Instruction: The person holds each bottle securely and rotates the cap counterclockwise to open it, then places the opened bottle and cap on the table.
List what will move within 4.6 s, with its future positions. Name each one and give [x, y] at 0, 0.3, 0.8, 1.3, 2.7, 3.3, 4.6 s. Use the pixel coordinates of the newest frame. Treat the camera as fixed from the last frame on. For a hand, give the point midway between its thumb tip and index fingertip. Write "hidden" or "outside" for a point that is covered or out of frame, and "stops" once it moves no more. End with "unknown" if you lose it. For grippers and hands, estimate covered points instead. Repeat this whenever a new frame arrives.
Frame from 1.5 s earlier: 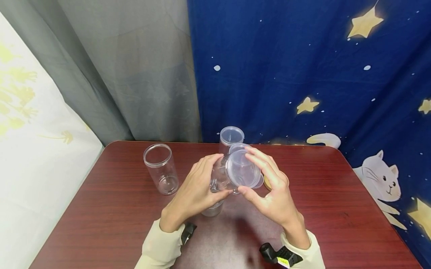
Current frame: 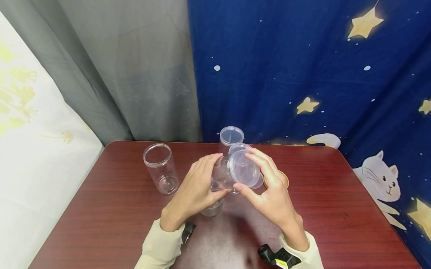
clear plastic jar: [228, 173] [228, 172] [228, 173] [229, 173] [228, 173] [227, 173] [222, 165]
left hand: [222, 173] [222, 174] [223, 174] [223, 175] [223, 174] [222, 174] [215, 166]
right hand: [236, 170] [237, 171] [239, 171] [241, 169] [239, 169] [240, 169] [244, 165]

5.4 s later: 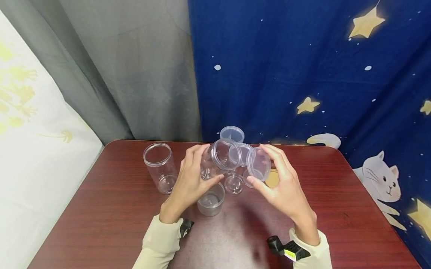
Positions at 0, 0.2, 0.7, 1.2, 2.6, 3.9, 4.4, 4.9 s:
clear plastic jar: [219, 161] [218, 160] [216, 159] [213, 157] [202, 155] [200, 156] [199, 156] [195, 156]
translucent plastic lid: [259, 164] [261, 164] [264, 163] [267, 164] [271, 170] [269, 178] [267, 182] [266, 185]
left hand: [212, 162] [211, 161] [210, 160] [206, 159] [197, 157] [193, 158] [192, 159] [190, 157]
right hand: [251, 163] [252, 163] [257, 163] [258, 164] [262, 168] [260, 177] [259, 181] [258, 184]

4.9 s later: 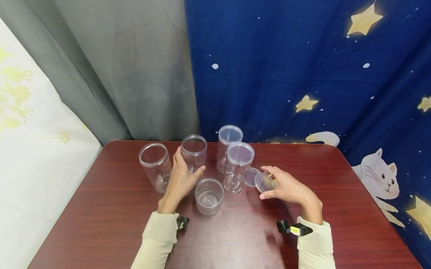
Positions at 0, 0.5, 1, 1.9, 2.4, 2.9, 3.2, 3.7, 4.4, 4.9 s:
translucent plastic lid: [265, 184] [265, 186] [265, 187] [266, 188] [266, 188] [266, 191] stops
left hand: [188, 157] [184, 153] [189, 152] [196, 152] [214, 162] [226, 165] [228, 165] [230, 166] [230, 165] [235, 165]
right hand: [257, 183] [258, 188] [257, 189] [259, 189] [260, 190] [262, 193] stops

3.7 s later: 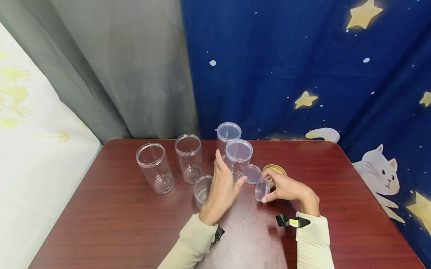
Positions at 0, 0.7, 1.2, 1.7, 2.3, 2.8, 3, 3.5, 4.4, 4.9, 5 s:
translucent plastic lid: [239, 149] [238, 151] [243, 149] [242, 148] [240, 151] [240, 149] [242, 150] [245, 151] [249, 156] stops
left hand: [228, 164] [229, 163] [234, 163] [235, 162] [237, 162] [236, 162] [237, 162] [238, 163] [240, 166] stops
right hand: [259, 191] [259, 191] [260, 192] [261, 193] [260, 196] [260, 196] [260, 195] [261, 194] [258, 149] [245, 159] [245, 160]

